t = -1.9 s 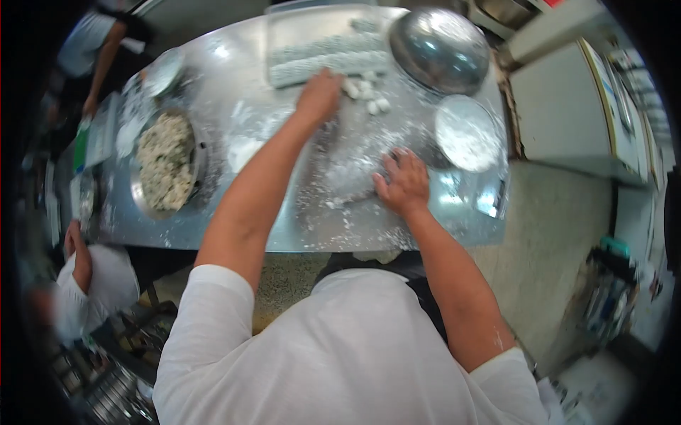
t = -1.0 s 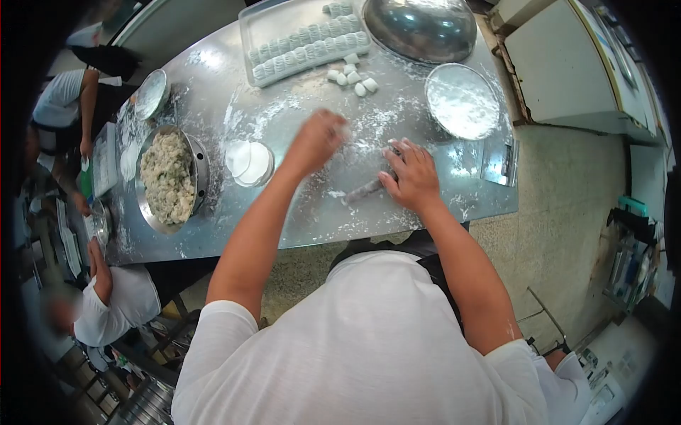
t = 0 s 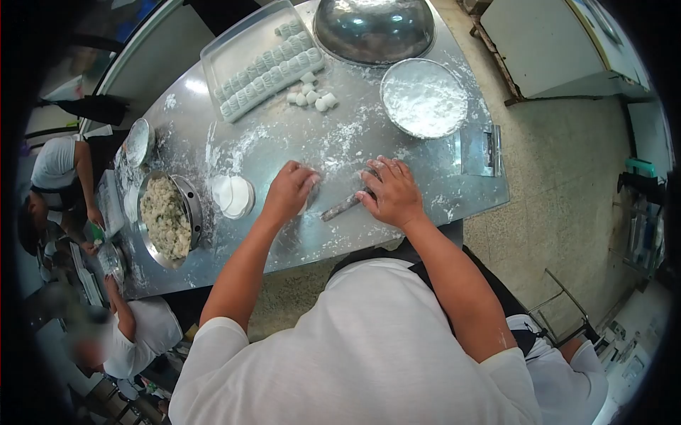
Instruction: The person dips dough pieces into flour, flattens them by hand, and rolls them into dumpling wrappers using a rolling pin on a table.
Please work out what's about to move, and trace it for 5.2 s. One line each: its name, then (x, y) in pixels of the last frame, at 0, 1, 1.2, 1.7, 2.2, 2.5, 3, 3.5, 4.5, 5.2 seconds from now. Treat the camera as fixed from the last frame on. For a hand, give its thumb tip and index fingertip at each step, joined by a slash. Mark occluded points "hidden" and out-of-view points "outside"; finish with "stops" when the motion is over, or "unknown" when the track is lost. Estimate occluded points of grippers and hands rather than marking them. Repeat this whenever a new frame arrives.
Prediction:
dark floured rolling pin: (354, 201) (357, 194) (361, 191) (364, 185) (361, 187) (359, 196) (360, 203) (359, 200) hidden (339, 163)
white dough piece: hidden (353, 163) (356, 162) (416, 97) (382, 115) (339, 192) (337, 197) (335, 192) (328, 192) (327, 179)
left hand: (314, 176)/(312, 169) (333, 164)/(329, 156) (348, 170)/(352, 152) (404, 107)/(404, 106) (382, 114)/(381, 107) (337, 188)/(333, 185) (330, 194)/(327, 190) (328, 188)/(324, 185) (317, 189)/(313, 188) (318, 171)/(315, 166)
right hand: (361, 190)/(365, 170) (358, 198)/(357, 172) (360, 196)/(360, 172) (361, 194)/(361, 170) (364, 194)/(363, 172) (353, 188)/(358, 154) (355, 198)/(357, 164) (354, 198)/(361, 163) unknown

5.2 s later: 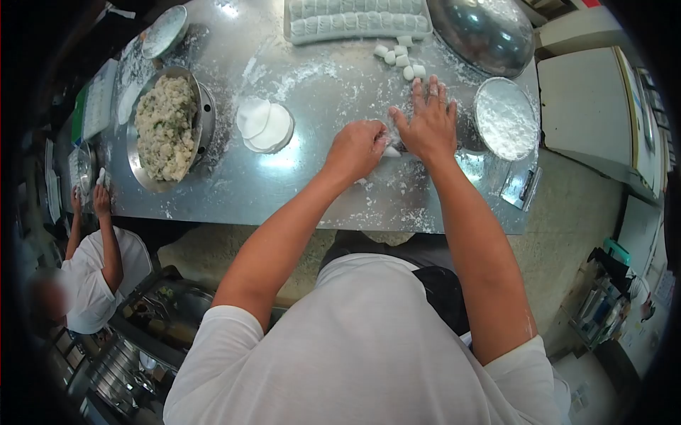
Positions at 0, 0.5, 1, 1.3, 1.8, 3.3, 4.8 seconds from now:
dark floured rolling pin: (404, 138) (405, 138) (404, 140) (402, 194) (401, 189) (404, 189) (398, 187)
white dough piece: (389, 150) (393, 148) (388, 150) (386, 159) (398, 139) (393, 159) (382, 155)
left hand: (385, 137)/(381, 131) (389, 135)/(384, 128) (381, 135)/(380, 127) (376, 151)/(372, 144) (396, 128)/(394, 123) (382, 149)/(382, 144) (367, 141)/(369, 130)
right hand: (395, 112)/(420, 82) (396, 113)/(417, 83) (395, 110)/(415, 81) (403, 189)/(419, 158) (405, 184)/(418, 155) (410, 180)/(427, 148) (403, 183)/(418, 153)

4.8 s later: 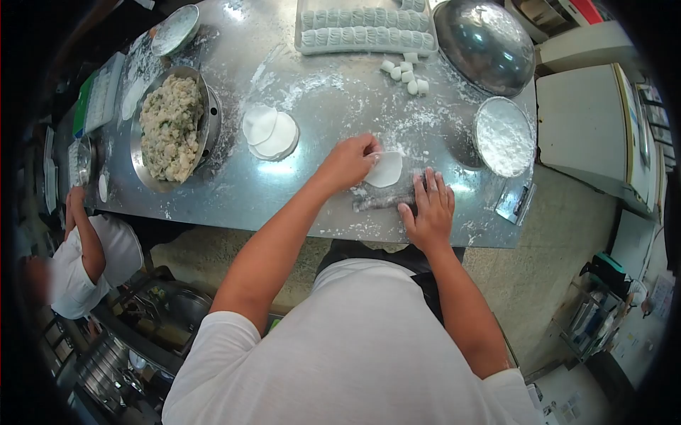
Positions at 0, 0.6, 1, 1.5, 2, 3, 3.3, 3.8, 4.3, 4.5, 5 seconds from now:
dark floured rolling pin: (397, 200) (395, 204) (395, 206) (395, 196) (396, 197) (399, 199) (402, 196) (413, 194) (413, 195) (409, 195) (397, 194)
white dough piece: (383, 168) (378, 170) (379, 171) (382, 174) (267, 132) stops
white dough piece: (396, 72) (396, 72) (396, 72) (396, 72) (396, 72) (400, 74) (443, 86) (513, 145) (516, 144) (510, 146) (376, 157)
left hand: (370, 154)/(372, 143) (363, 163)/(367, 158) (369, 155)/(368, 148) (376, 164)/(376, 153) (253, 124)/(251, 121) (397, 80)/(404, 67) (443, 88)/(447, 77) (504, 144)/(504, 142) (510, 145)/(514, 145) (496, 146)/(500, 144) (380, 160)/(380, 144)

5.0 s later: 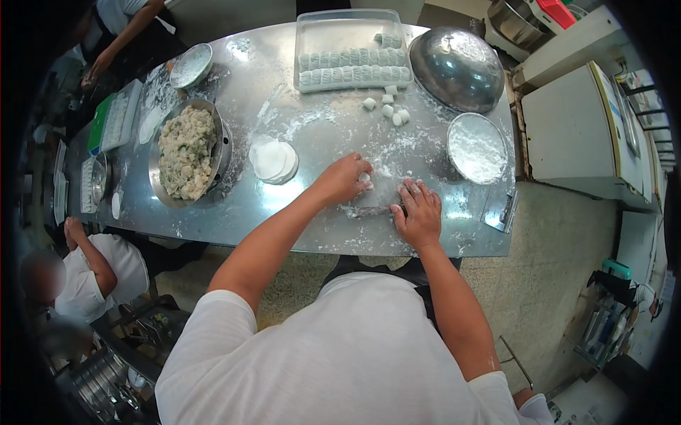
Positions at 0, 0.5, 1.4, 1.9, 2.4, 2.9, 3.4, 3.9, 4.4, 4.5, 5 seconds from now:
dark floured rolling pin: (386, 210) (388, 211) (389, 208) (392, 207) (393, 191) (392, 190) (390, 194) (389, 194) (390, 193) (391, 173) (388, 172)
white dough piece: (365, 178) (394, 174) (452, 165) (480, 155) (379, 190) (379, 188) (377, 194) (378, 192) (378, 192) (381, 184) (381, 183)
left hand: (369, 180)/(368, 167) (397, 164)/(403, 137) (451, 161)/(453, 150) (470, 157)/(470, 155) (369, 185)/(367, 180) (374, 181)/(370, 178) (370, 187)/(367, 183) (373, 189)/(370, 184) (372, 187)/(369, 181) (374, 173)/(370, 166) (374, 171)/(371, 164)
right hand: (395, 202)/(402, 184) (396, 201)/(402, 182) (396, 200)/(404, 184) (396, 201)/(403, 185) (393, 173)/(412, 149) (386, 172)/(409, 145) (385, 176)/(408, 150) (383, 173)/(406, 146) (386, 174)/(406, 148) (384, 148)/(405, 125) (383, 151)/(404, 126)

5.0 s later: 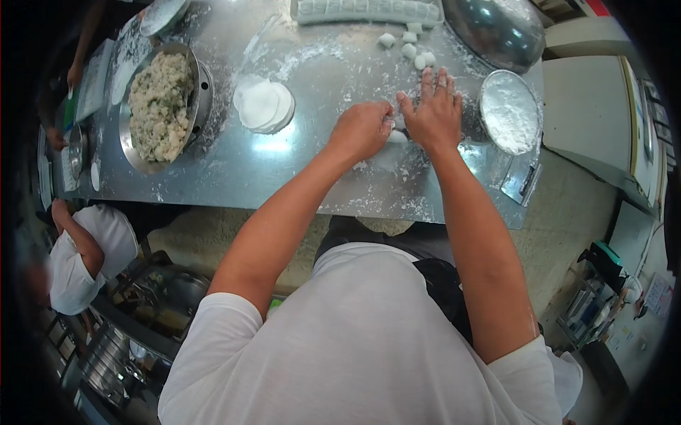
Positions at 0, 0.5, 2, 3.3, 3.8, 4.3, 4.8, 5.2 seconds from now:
dark floured rolling pin: (405, 123) (406, 134) (404, 131) (405, 192) (404, 187) (404, 179) (409, 173) (413, 176)
white dough piece: (396, 136) (394, 141) (393, 142) (383, 152) (380, 155) (387, 155) (269, 106) (264, 105)
left hand: (390, 121)/(386, 112) (388, 123)/(386, 113) (384, 132)/(387, 116) (372, 147)/(375, 136) (367, 139)/(371, 131) (369, 153)/(370, 143) (258, 102)/(254, 86) (372, 61)/(370, 41)
right hand: (402, 98)/(428, 72) (401, 99)/(426, 73) (402, 106)/(422, 79) (409, 185)/(421, 154) (407, 178)/(421, 147) (410, 175)/(420, 148) (416, 168)/(426, 144) (415, 170)/(427, 145)

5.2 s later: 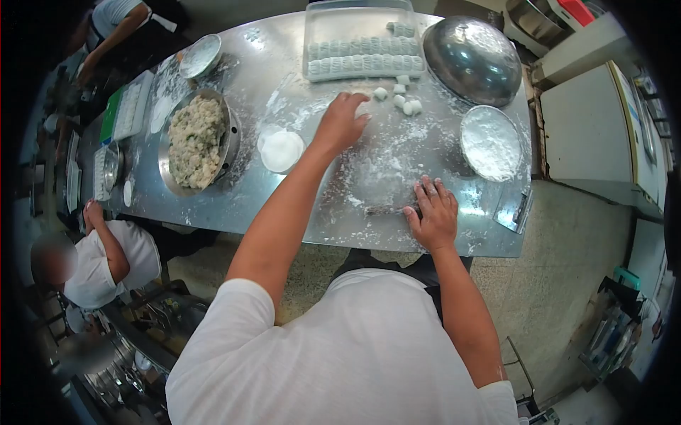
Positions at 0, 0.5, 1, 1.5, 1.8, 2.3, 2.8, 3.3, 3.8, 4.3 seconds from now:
dark floured rolling pin: (406, 210) (409, 207) (409, 202) (417, 208) (407, 206) (406, 206) (406, 205) (408, 205) (407, 205) (407, 188)
white dough piece: (380, 93) (442, 101) (496, 141) (496, 151) (435, 132) hidden hidden hidden (405, 153) (395, 185)
left hand: (366, 112)/(364, 96) (444, 103)/(449, 91) (482, 141)/(485, 141) (486, 154)/(487, 153) (432, 140)/(435, 133) (400, 157)/(404, 128) (401, 154)/(404, 125) (396, 146)/(401, 129) (396, 156)/(398, 151) (391, 179)/(390, 175)
right hand: (408, 205)/(418, 182) (412, 200)/(422, 182) (411, 200)/(422, 181) (410, 202)/(421, 183) (411, 199)/(420, 179) (411, 199)/(419, 180) (412, 197)/(420, 177) (412, 194)/(421, 175) (411, 201)/(420, 181) (408, 173)/(430, 148)

